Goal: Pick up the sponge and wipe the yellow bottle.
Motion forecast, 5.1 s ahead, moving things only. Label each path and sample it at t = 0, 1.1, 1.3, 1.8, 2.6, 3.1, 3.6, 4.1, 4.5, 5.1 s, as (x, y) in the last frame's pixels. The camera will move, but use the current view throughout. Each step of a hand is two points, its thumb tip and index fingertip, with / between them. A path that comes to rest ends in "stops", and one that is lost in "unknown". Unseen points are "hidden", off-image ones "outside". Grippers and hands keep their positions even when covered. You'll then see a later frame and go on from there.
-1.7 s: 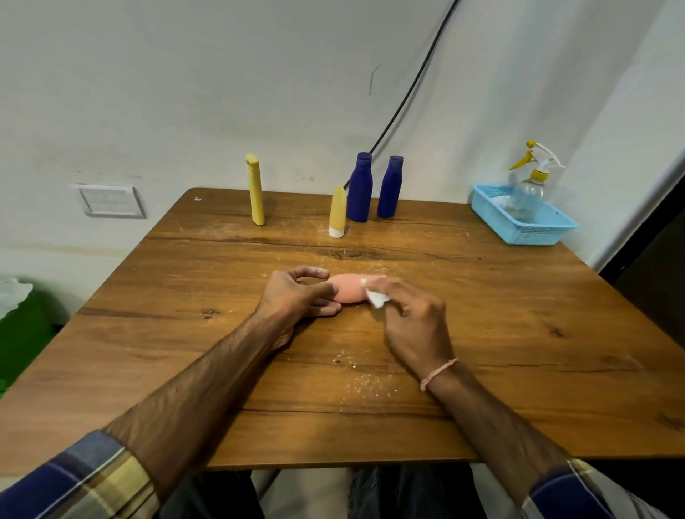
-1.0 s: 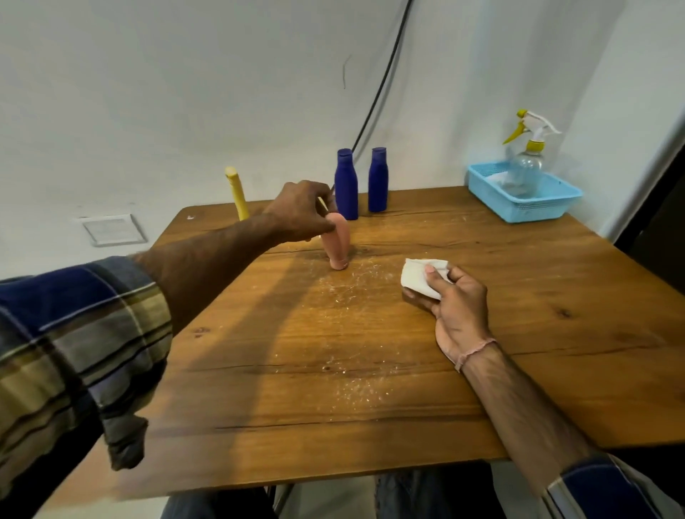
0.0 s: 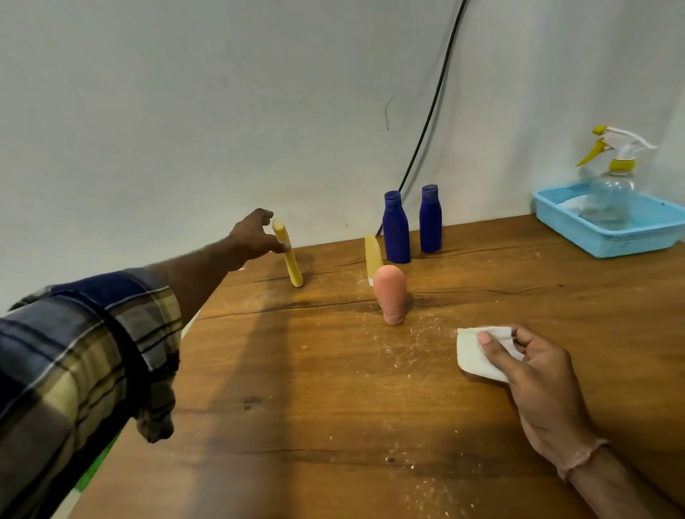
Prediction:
white sponge wipe: (484, 352) (397, 314) (367, 332) (374, 330) (372, 315) (421, 375) (374, 413) (355, 438) (381, 437) (387, 450)
large flat yellow bottle: (288, 254) (363, 364) (367, 378) (363, 375) (369, 372) (327, 385) (406, 409) (412, 405) (410, 400) (409, 405)
left hand: (287, 250)/(271, 219) (381, 385)/(360, 313) (386, 391)/(365, 326) (380, 381)/(359, 317) (386, 383)/(367, 323) (316, 397)/(298, 335) (379, 453)/(354, 400) (381, 450)/(359, 404) (391, 451)/(355, 396) (394, 447)/(358, 396)
right hand: (483, 336)/(482, 330) (394, 322)/(385, 299) (377, 346)/(358, 313) (385, 341)/(367, 313) (381, 338)/(359, 309) (441, 373)/(409, 351) (398, 439)/(360, 409) (394, 464)/(349, 427) (425, 453)/(377, 425) (423, 470)/(377, 442)

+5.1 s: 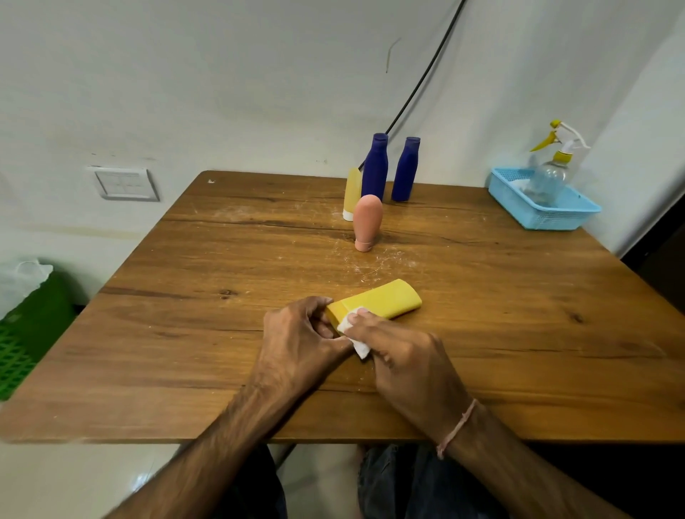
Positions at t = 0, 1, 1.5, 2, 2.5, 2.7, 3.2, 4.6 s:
white sponge wipe: (355, 332) (341, 325) (376, 302) (361, 322) (383, 291) (386, 284) (354, 294) (345, 305)
large flat yellow bottle: (376, 304) (380, 304) (371, 310) (373, 305) (358, 306) (363, 304) (365, 290) (359, 299)
left hand: (362, 329)/(334, 293) (360, 332)/(341, 295) (368, 332)/(338, 297) (373, 330)/(338, 309) (365, 314)/(340, 322) (357, 327)/(343, 318) (350, 318)/(339, 341) (353, 329)/(331, 296)
right hand: (381, 347)/(349, 325) (374, 338)/(341, 313) (395, 325)/(366, 298) (387, 332)/(364, 323) (399, 301)/(385, 287) (402, 291)/(383, 278) (379, 309)/(354, 291) (377, 317)/(348, 309)

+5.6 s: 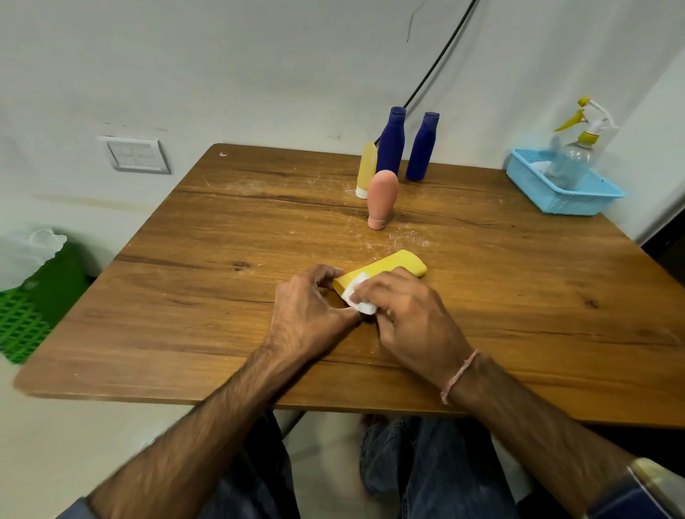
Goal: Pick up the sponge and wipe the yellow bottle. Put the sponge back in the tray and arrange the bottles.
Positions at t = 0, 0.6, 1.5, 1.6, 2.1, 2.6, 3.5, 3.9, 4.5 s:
white sponge wipe: (359, 294) (407, 264) (393, 256) (369, 276) (438, 256) (432, 258) (432, 259) (441, 250) (579, 178)
large flat yellow bottle: (380, 272) (377, 277) (374, 281) (368, 280) (354, 220) (340, 169) (341, 163) stops
left hand: (370, 303)/(342, 267) (369, 299)/(340, 264) (367, 305)/(341, 263) (366, 304)/(339, 264) (364, 193)/(334, 164) (352, 151)/(333, 126) (306, 165)/(307, 109) (431, 235)/(423, 229) (558, 180)/(568, 173)
right hand: (386, 311)/(358, 301) (429, 275)/(409, 259) (408, 264)/(386, 252) (389, 281)/(363, 269) (441, 251)/(438, 239) (430, 257)/(436, 238) (434, 259)/(439, 240) (449, 247)/(445, 232) (593, 189)/(593, 174)

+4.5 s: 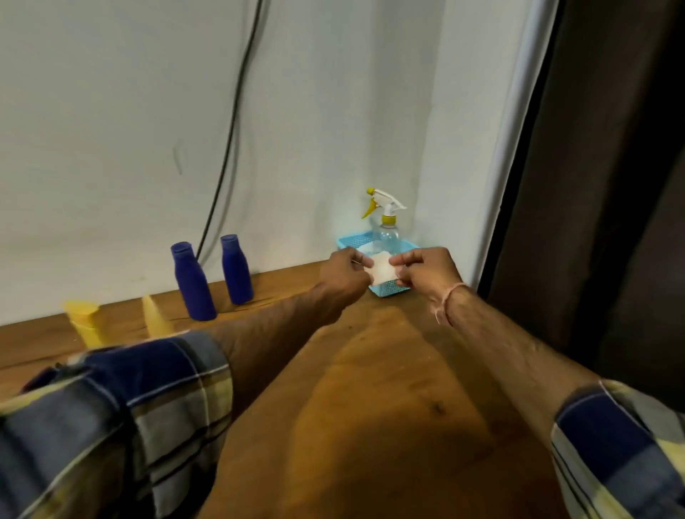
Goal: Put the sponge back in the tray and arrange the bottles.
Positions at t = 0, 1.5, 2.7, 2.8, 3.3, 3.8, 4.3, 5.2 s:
large flat yellow bottle: (88, 325) (88, 325) (108, 281) (111, 280) (102, 284) (88, 286) (88, 286) (120, 280)
small yellow tube with white cap: (156, 319) (156, 319) (142, 302) (145, 301) (145, 303) (109, 310) (78, 307) (98, 294)
left hand: (365, 275)/(371, 266) (175, 396)/(171, 390) (134, 296)/(102, 284) (137, 296)/(104, 285) (128, 304)/(96, 291) (124, 322)/(92, 308) (99, 318)/(67, 306) (118, 310)/(87, 293)
right hand: (399, 274)/(390, 262) (240, 396)/(240, 375) (124, 305)/(143, 279) (125, 305)/(144, 280) (128, 319)/(151, 289) (111, 334)/(121, 307) (115, 327)/(125, 278) (123, 312)/(143, 286)

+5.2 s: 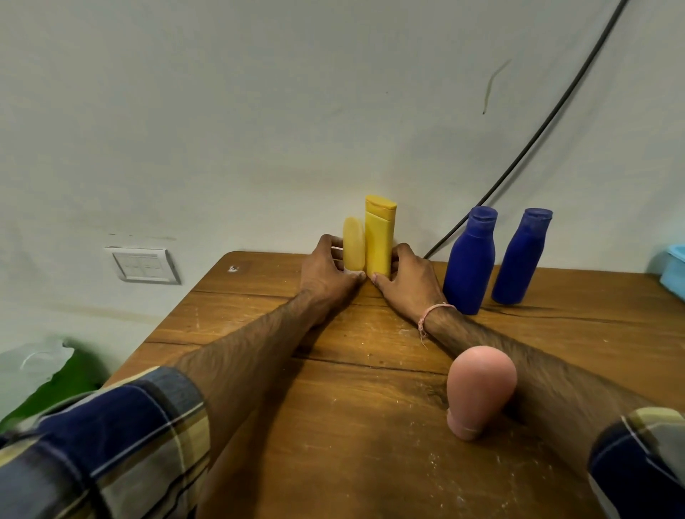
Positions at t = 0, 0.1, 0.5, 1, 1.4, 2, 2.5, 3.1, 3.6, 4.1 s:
pink bottle: (477, 390) (477, 390) (477, 390) (436, 360) (316, 257) (330, 248) stops
taller blue bottle: (470, 262) (470, 262) (470, 262) (470, 262) (470, 262) (470, 262) (470, 262) (470, 262) (470, 262) (437, 245)
left hand: (367, 270)/(340, 241) (366, 277)/(334, 240) (475, 441)/(403, 319) (449, 379)/(404, 331) (344, 280)/(308, 260) (348, 278)/(322, 251) (345, 279)/(325, 254) (361, 274)/(331, 240) (356, 274)/(323, 238) (349, 280)/(325, 242)
right hand: (371, 273)/(391, 248) (376, 278)/(402, 246) (402, 308)/(412, 273) (406, 304)/(415, 271) (378, 289)/(400, 255) (374, 267)/(389, 243) (377, 267)/(392, 242) (378, 266)/(394, 243) (403, 295)/(428, 265) (432, 273)/(456, 255)

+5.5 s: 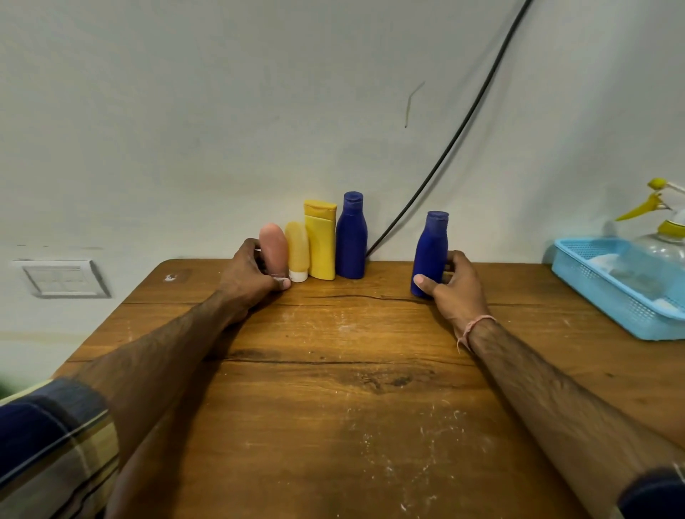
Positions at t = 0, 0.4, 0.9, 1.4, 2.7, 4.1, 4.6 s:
taller blue bottle: (351, 237) (351, 237) (351, 237) (351, 237) (375, 233) stops
shorter blue bottle: (430, 255) (357, 250) (351, 247) (351, 249) (351, 249) (347, 240) (346, 241)
right hand: (415, 277)/(436, 255) (339, 273)/(368, 261) (334, 273)/(365, 262) (383, 197)/(369, 188) (378, 195)/(369, 184) (339, 268)/(359, 262) (370, 263)/(394, 251)

